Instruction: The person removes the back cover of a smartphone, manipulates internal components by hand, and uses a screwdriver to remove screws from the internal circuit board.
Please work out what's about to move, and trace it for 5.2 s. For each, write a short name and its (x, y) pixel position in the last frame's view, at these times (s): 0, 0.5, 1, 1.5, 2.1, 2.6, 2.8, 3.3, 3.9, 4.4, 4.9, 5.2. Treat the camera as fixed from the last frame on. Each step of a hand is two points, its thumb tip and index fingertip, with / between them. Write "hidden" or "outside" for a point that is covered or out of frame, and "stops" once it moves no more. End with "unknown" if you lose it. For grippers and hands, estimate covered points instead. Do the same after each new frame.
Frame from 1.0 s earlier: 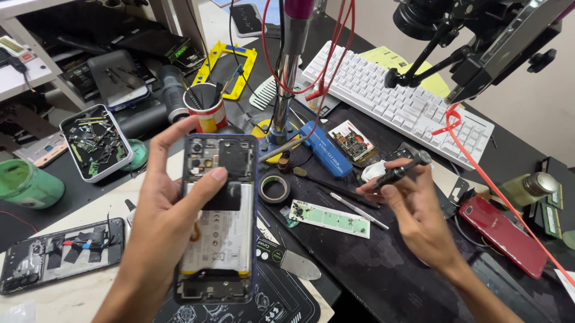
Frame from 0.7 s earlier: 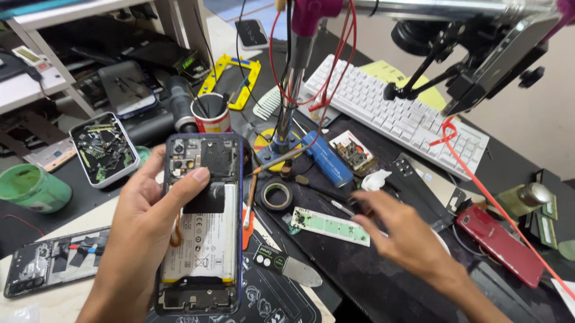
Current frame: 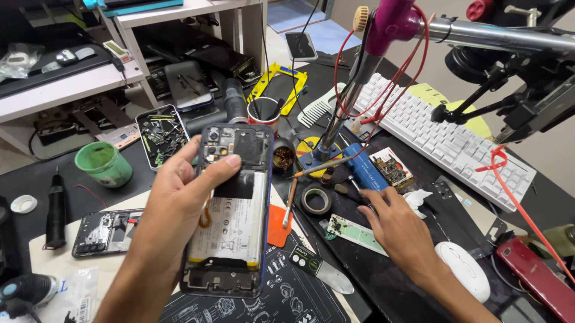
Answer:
opened smartphone with exposed battery: (228, 210) (348, 263) (414, 279) (494, 314) (429, 305) (412, 301) (400, 293) (395, 282) (377, 274) (347, 257) (352, 261) (355, 264)
black phone back cover: (454, 215) (454, 215) (454, 215) (454, 215) (454, 215) (454, 215) (454, 215) (459, 209) (467, 200) (383, 255) (242, 263) (210, 265)
left hand: (234, 163)/(235, 139) (344, 230)/(337, 215) (337, 242)/(341, 240) (408, 278)/(408, 265) (377, 282)/(368, 270) (373, 282)/(363, 275) (360, 279)/(354, 272) (363, 297)/(349, 272) (347, 294)/(332, 271) (354, 278)/(349, 259) (230, 258)/(239, 252) (202, 263)/(210, 257)
right hand: (362, 212)/(366, 197) (348, 299)/(335, 259) (392, 312)/(377, 270) outside/(420, 301) (498, 268)/(503, 248) (464, 238)/(479, 218) (456, 241)/(473, 220) (456, 239)/(473, 216) (489, 211)/(494, 194) (409, 259)/(401, 238) (260, 226)/(256, 214) (206, 244)/(193, 220)

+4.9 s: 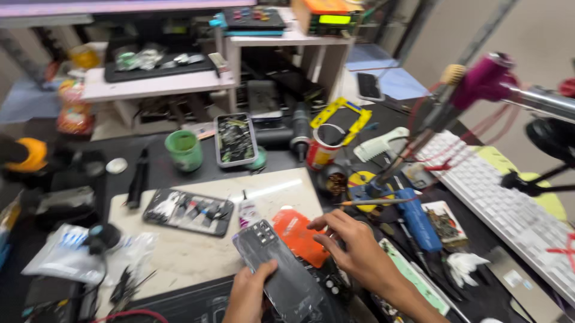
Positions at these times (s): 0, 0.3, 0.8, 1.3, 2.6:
opened smartphone with exposed battery: (392, 305) (396, 308) (404, 315) stops
black phone back cover: (279, 272) (251, 263) (271, 266) (396, 254) (405, 249)
white and purple glue tube: (249, 213) (249, 213) (354, 227) (421, 282) (407, 296)
left hand: (273, 263)/(280, 260) (251, 258)/(257, 255) (278, 255)/(283, 250) (408, 231)/(411, 243) (417, 227)/(414, 247)
right hand: (316, 239)/(314, 227) (263, 240)/(258, 216) (368, 245)/(365, 235) (443, 311)/(437, 292) (431, 304)/(415, 291)

